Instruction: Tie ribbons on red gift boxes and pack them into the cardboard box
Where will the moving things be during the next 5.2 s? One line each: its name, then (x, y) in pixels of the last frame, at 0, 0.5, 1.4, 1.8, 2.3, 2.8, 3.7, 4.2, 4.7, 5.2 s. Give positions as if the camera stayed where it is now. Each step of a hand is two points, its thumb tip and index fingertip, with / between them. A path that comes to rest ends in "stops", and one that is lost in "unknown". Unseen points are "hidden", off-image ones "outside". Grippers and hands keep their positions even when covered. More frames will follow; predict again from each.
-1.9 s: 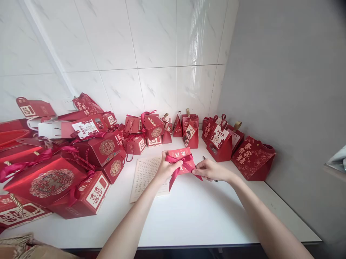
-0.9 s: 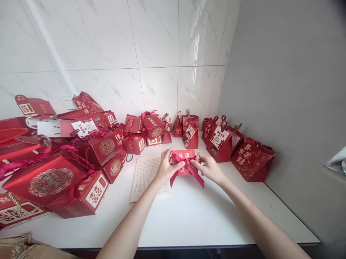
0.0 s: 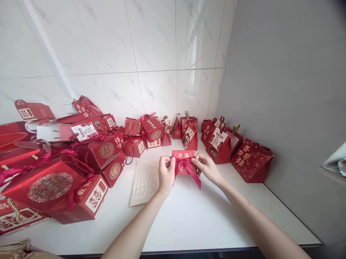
left hand: (174, 157)/(171, 162) (173, 157)/(170, 162) (175, 157)/(173, 157) (169, 155)/(168, 155) (181, 164)/(174, 155) (182, 168)/(175, 154) (185, 166)/(175, 156) (185, 165)/(176, 155) (187, 167)/(178, 154) (184, 163)/(172, 152)
right hand: (191, 157)/(197, 163) (194, 156)/(198, 163) (190, 164)/(193, 150) (186, 171)/(188, 156) (197, 164)/(191, 151) (177, 184)/(186, 196) (171, 189)/(174, 200) (186, 190)/(189, 199) (193, 162)/(201, 168) (193, 161)/(199, 165)

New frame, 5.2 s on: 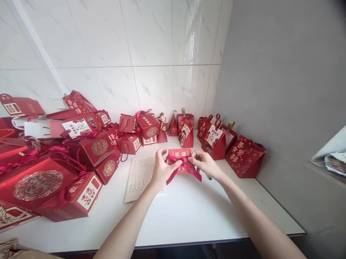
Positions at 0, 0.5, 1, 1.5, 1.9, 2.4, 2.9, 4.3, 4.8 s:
red gift box with ribbon bow: (180, 161) (181, 160) (181, 160) (183, 159) (182, 155) (185, 160) (183, 163) outside hidden
left hand: (179, 160)/(167, 149) (169, 156)/(169, 161) (169, 155)/(168, 160) (168, 153)/(167, 160) (181, 165)/(178, 166) (190, 178)/(187, 178) (174, 160)/(171, 148) unknown
right hand: (187, 158)/(193, 162) (188, 156)/(194, 160) (192, 153)/(194, 158) (186, 172)/(191, 142) (180, 169)/(195, 140) (179, 179)/(202, 143) (190, 150)/(184, 152) unknown

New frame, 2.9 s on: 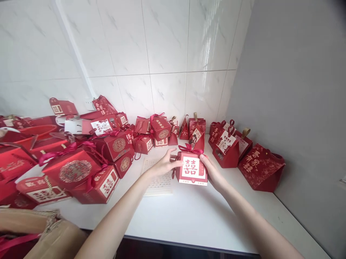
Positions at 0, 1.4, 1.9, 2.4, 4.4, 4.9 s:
red gift box with ribbon bow: (192, 167) outside hidden hidden outside outside

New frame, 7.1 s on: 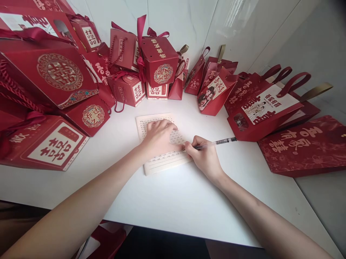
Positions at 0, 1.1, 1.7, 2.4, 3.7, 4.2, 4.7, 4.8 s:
black and clear pen: (211, 144) (211, 143) (211, 143) (210, 143) (211, 143) (212, 142) (226, 155) (200, 159)
left hand: (182, 145)/(177, 131) (183, 145)/(177, 131) (181, 145)/(177, 131) (182, 145)/(177, 132) (182, 145)/(176, 131) (182, 145)/(176, 131) (178, 142)/(174, 133) (173, 135)/(172, 133)
right hand: (187, 144)/(196, 153) (188, 144)/(196, 152) (188, 144)/(196, 152) (188, 144)/(197, 152) (192, 144)/(200, 151) (192, 144)/(201, 150) (212, 131)/(205, 128) (218, 130)/(209, 118)

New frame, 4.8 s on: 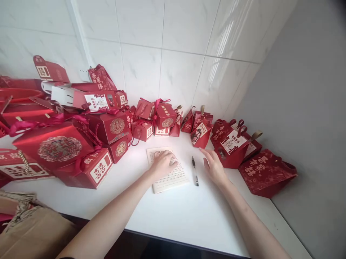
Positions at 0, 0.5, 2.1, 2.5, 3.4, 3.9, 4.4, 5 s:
black and clear pen: (195, 171) (195, 171) hidden (213, 161) (221, 161) stops
handwritten notebook: (167, 169) (165, 170) (165, 152) stops
red gift box with white cartoon label, window and loop handle: (232, 149) (229, 149) (183, 172) (186, 174) (185, 181) stops
left hand: (176, 162)/(175, 161) (180, 183)/(180, 165) (179, 153)/(174, 155) (186, 160)/(181, 161) (188, 161)/(196, 161) (185, 165)/(198, 156) stops
right hand: (206, 158)/(199, 150) (237, 144)/(246, 139) (195, 169)/(195, 171) (215, 160)/(215, 161) (196, 169)/(195, 168) stops

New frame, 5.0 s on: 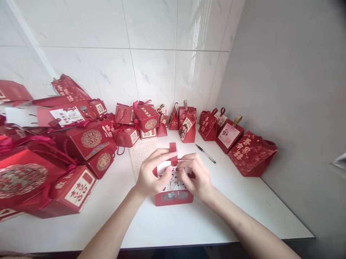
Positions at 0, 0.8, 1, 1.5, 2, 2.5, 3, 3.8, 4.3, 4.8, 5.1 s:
right hand: (182, 167)/(177, 169) (180, 166)/(178, 161) (180, 165)/(178, 162) (181, 165)/(179, 162) (181, 164)/(179, 162) (181, 165)/(179, 162) (181, 164)/(179, 163) (181, 164)/(179, 162) (181, 163)/(179, 164) (180, 164)/(179, 159) (180, 163)/(180, 167)

